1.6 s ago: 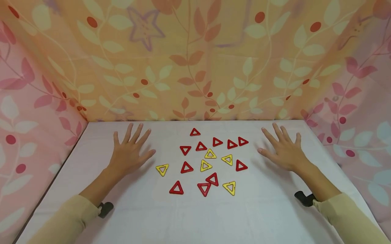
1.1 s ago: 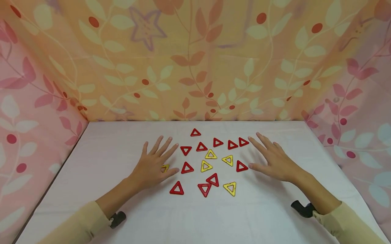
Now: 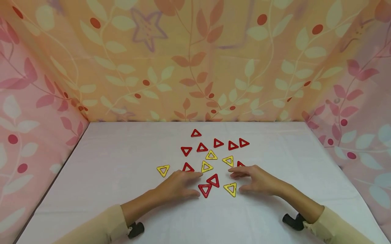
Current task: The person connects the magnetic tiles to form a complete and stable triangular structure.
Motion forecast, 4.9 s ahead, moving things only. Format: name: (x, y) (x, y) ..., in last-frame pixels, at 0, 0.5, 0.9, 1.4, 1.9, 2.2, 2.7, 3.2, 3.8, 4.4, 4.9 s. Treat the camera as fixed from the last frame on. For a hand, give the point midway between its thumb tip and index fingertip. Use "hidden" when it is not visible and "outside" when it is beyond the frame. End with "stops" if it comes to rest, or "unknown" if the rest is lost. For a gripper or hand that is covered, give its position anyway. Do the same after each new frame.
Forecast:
red triangular magnetic tile: (205, 190) (205, 190) (207, 192) (209, 194) (212, 196) (214, 195) stops
yellow triangular magnetic tile: (231, 189) (231, 189) (229, 191) (227, 195) (225, 196) (223, 195) (223, 195) (224, 196) (224, 195) stops
left hand: (201, 186) (204, 191) (207, 194) (209, 195) (212, 196) (214, 196) (215, 198) (216, 197) (216, 194) (215, 192) (212, 171)
right hand: (232, 182) (230, 187) (227, 191) (224, 197) (222, 198) (221, 198) (222, 198) (223, 198) (221, 197) stops

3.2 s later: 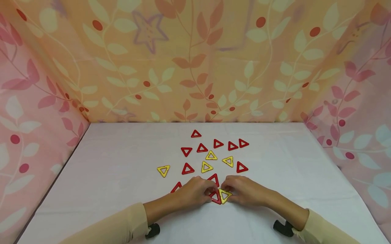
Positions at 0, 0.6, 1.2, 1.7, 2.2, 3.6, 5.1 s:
red triangular magnetic tile: (214, 180) (214, 180) (214, 180) (214, 180) (214, 180) (208, 185) (210, 189)
left hand: (216, 197) (216, 194) (216, 192) (212, 171) (218, 173) (209, 182) (210, 185)

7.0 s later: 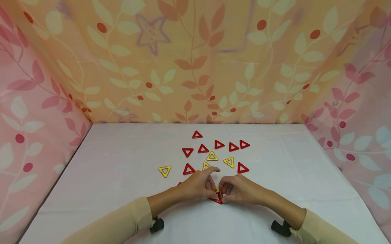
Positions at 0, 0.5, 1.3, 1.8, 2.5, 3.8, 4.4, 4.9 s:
red triangular magnetic tile: (180, 184) (180, 184) (180, 184) (180, 184) (180, 184) (185, 191) (196, 193) (201, 193)
left hand: (219, 185) (216, 186) (216, 182) (214, 182) (185, 181) (185, 186) (197, 187) (202, 187)

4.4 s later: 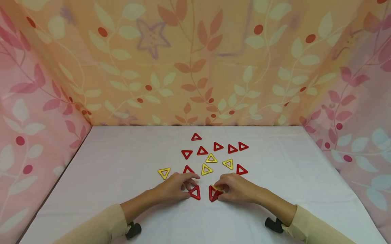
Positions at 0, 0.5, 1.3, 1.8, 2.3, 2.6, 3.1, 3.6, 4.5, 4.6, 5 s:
red triangular magnetic tile: (214, 195) (214, 195) (214, 195) (214, 195) (214, 195) (214, 195) (214, 195) (214, 196) (209, 202) stops
yellow triangular magnetic tile: (218, 190) (217, 189) (217, 189) (217, 189) (217, 189) (217, 189) (216, 190) (217, 191) (212, 197) stops
red triangular magnetic tile: (211, 193) (211, 193) (211, 193) (211, 193) (211, 193) (212, 193) (211, 192) (212, 193) (209, 200) stops
red triangular magnetic tile: (195, 193) (199, 193) (204, 193) (205, 193) (205, 192) (207, 192) (209, 191) (211, 190) (205, 197) stops
left hand: (196, 188) (201, 189) (203, 188) (204, 188) (205, 187) (207, 186) (211, 186) (214, 188) (207, 193) (207, 194) (200, 185)
right hand: (215, 195) (215, 195) (215, 195) (215, 195) (215, 194) (215, 195) (215, 195) (214, 195) (212, 202) (213, 203) (214, 191)

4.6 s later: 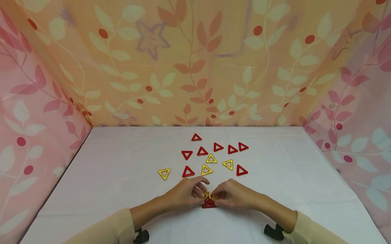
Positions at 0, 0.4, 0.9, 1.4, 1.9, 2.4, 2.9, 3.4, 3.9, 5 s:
red triangular magnetic tile: (188, 172) (188, 172) (188, 172) (191, 172) (196, 174) (201, 175) stops
left hand: (207, 195) (200, 185) (190, 173) (192, 170) (196, 172) (200, 171) (200, 170) (200, 169) (200, 169) (166, 163)
right hand: (212, 203) (214, 191) (209, 173) (208, 177) (209, 178) (207, 175) (207, 174) (206, 172) (203, 174) (202, 174)

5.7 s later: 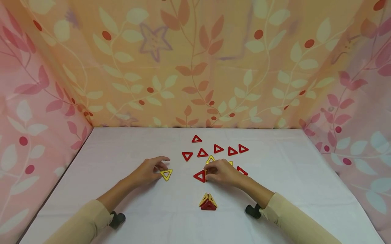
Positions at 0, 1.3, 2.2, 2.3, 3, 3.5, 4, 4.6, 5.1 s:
yellow triangular magnetic tile: (167, 174) (185, 173) (191, 171) (191, 171) (194, 171) (196, 170) stops
left hand: (164, 169) (185, 169) (190, 166) (190, 166) (192, 165) (192, 166) (193, 164) (195, 164) (197, 168)

